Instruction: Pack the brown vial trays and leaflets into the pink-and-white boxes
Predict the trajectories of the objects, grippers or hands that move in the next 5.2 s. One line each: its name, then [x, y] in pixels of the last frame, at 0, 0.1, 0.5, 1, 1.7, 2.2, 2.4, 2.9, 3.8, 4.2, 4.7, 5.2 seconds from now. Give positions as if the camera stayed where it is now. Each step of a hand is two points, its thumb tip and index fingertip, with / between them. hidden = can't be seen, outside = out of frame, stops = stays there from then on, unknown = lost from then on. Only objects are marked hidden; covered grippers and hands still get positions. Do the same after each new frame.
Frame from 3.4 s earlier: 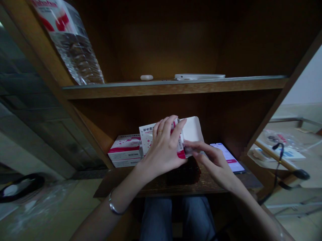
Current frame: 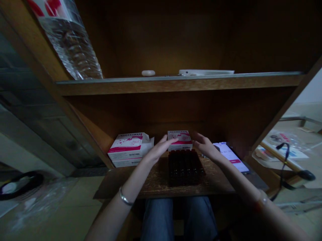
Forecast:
bunch of brown vial trays: [185, 163] [185, 163] [185, 164] [184, 162] [185, 163] [184, 163] [184, 163] [184, 159] [184, 153] [187, 145] [184, 142] [186, 143]
left hand: [178, 138]/[175, 133] [178, 149]/[171, 139] [180, 165]/[177, 155] [179, 167]/[172, 153] [182, 172]/[171, 151] [179, 167]/[173, 156] [180, 167]/[175, 156] [182, 164]/[171, 149] [179, 157]/[174, 146] [181, 148]/[176, 136] [174, 151]/[172, 136] [168, 152]/[168, 139]

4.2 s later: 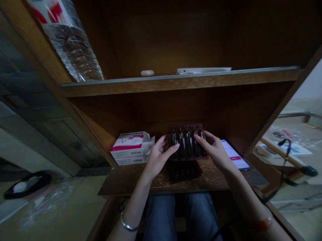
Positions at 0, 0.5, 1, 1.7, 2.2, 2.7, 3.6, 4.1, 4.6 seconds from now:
bunch of brown vial trays: [187, 143] [183, 139] [185, 140] [184, 138] [186, 141] [190, 147] [184, 152] [183, 151] [175, 143]
left hand: [180, 145]/[176, 134] [174, 148]/[171, 134] [168, 149]/[168, 137] [175, 141]/[172, 131] [185, 153]/[177, 138] [179, 152]/[185, 149] [184, 163]/[173, 145] [185, 161]/[174, 145] [173, 150]/[168, 142]
right hand: [195, 136]/[193, 138] [194, 150]/[194, 133] [200, 150]/[195, 138] [200, 145]/[198, 130] [210, 135]/[194, 131] [202, 141]/[200, 140] [189, 158]/[188, 142] [194, 151]/[191, 142] [214, 150]/[213, 151]

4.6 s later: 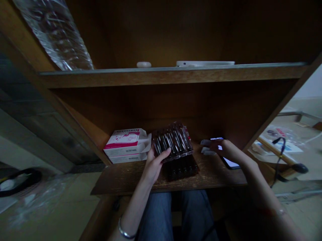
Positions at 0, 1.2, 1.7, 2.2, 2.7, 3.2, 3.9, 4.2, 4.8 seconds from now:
pink-and-white box: [125, 141] [125, 141] [125, 141] [125, 142] [155, 139] [155, 136] [156, 138] [156, 139] [167, 140]
bunch of brown vial trays: [172, 141] [173, 148] [178, 145] [186, 142] [195, 133] [199, 134] [203, 136] [201, 138] [198, 137]
folded white leaflet: [208, 151] [182, 150] [187, 147] [196, 143] [204, 140] [205, 142] [212, 144] [210, 147] [203, 140]
left hand: [170, 148]/[165, 140] [173, 153]/[163, 142] [172, 147]/[167, 139] [136, 150]/[137, 128] [172, 150]/[172, 122] [173, 148]/[174, 115] [174, 149]/[177, 122] [175, 152]/[175, 118] [186, 153]/[184, 123]
right hand: [211, 148]/[211, 149] [183, 143]/[185, 141] [177, 150]/[177, 144] [187, 143]/[187, 138] [191, 139]/[196, 133] [194, 141]/[200, 134] [197, 143]/[205, 135] [196, 145]/[204, 137] [191, 141]/[194, 131]

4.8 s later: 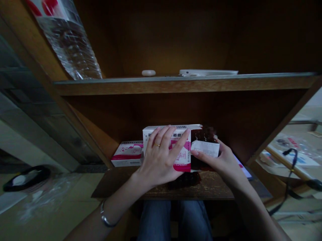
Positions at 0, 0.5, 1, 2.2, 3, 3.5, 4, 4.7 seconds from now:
pink-and-white box: [167, 149] [172, 150] [168, 144] [174, 153] [175, 142] [179, 131] stops
bunch of brown vial trays: [200, 146] [199, 135] [188, 131] hidden hidden hidden hidden hidden
left hand: [187, 162]/[186, 131] [190, 161]/[190, 130] [187, 157]/[180, 122] [191, 164]/[191, 136] [188, 156]/[189, 123] unknown
right hand: [192, 150]/[196, 139] [195, 144]/[196, 132] [200, 151]/[197, 143] [199, 158]/[197, 139] [187, 153]/[192, 131] [189, 129]/[188, 122] [189, 131]/[187, 129] [191, 136]/[192, 130]

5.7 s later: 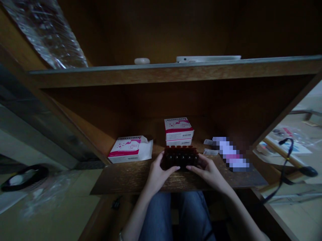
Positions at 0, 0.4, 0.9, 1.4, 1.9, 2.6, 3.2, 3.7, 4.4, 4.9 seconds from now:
bunch of brown vial trays: [180, 158] [183, 143] [189, 144] [189, 143] [183, 137] [194, 145] [195, 141] [196, 140] [196, 148] [182, 134]
left hand: [178, 165]/[171, 152] [177, 141]/[174, 136] [178, 153]/[168, 130] [171, 139]/[173, 136] [178, 146]/[168, 125] [183, 155]/[182, 147] unknown
right hand: [187, 166]/[187, 155] [191, 142]/[187, 138] [198, 155]/[200, 136] [198, 153]/[197, 136] [208, 143]/[204, 129] [219, 133]/[196, 134] [204, 138]/[196, 135] [202, 151]/[202, 131] [203, 156]/[204, 137] [210, 136]/[206, 119]

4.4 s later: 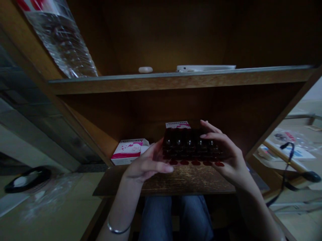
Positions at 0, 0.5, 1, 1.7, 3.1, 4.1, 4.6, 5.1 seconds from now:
pink-and-white box: [128, 151] [128, 151] [128, 151] [128, 151] [128, 151] [146, 153] [151, 154] [163, 156]
bunch of brown vial trays: [192, 147] [181, 136] [186, 141] [184, 141] [178, 146] [192, 143] [188, 148] [192, 153]
folded white leaflet: [209, 155] [209, 155] hidden hidden [189, 151] [202, 149] [195, 156] [195, 159]
left hand: [175, 167]/[179, 139] [179, 145]/[174, 135] [187, 152]/[185, 135] [179, 141]/[181, 140] [182, 152]/[175, 142] unknown
right hand: [202, 157]/[202, 139] [209, 138]/[205, 123] [213, 137]/[196, 130] [194, 147]/[196, 126] [184, 146]/[189, 139] [194, 142]/[193, 142] [185, 149]/[193, 142] [185, 152]/[190, 145]

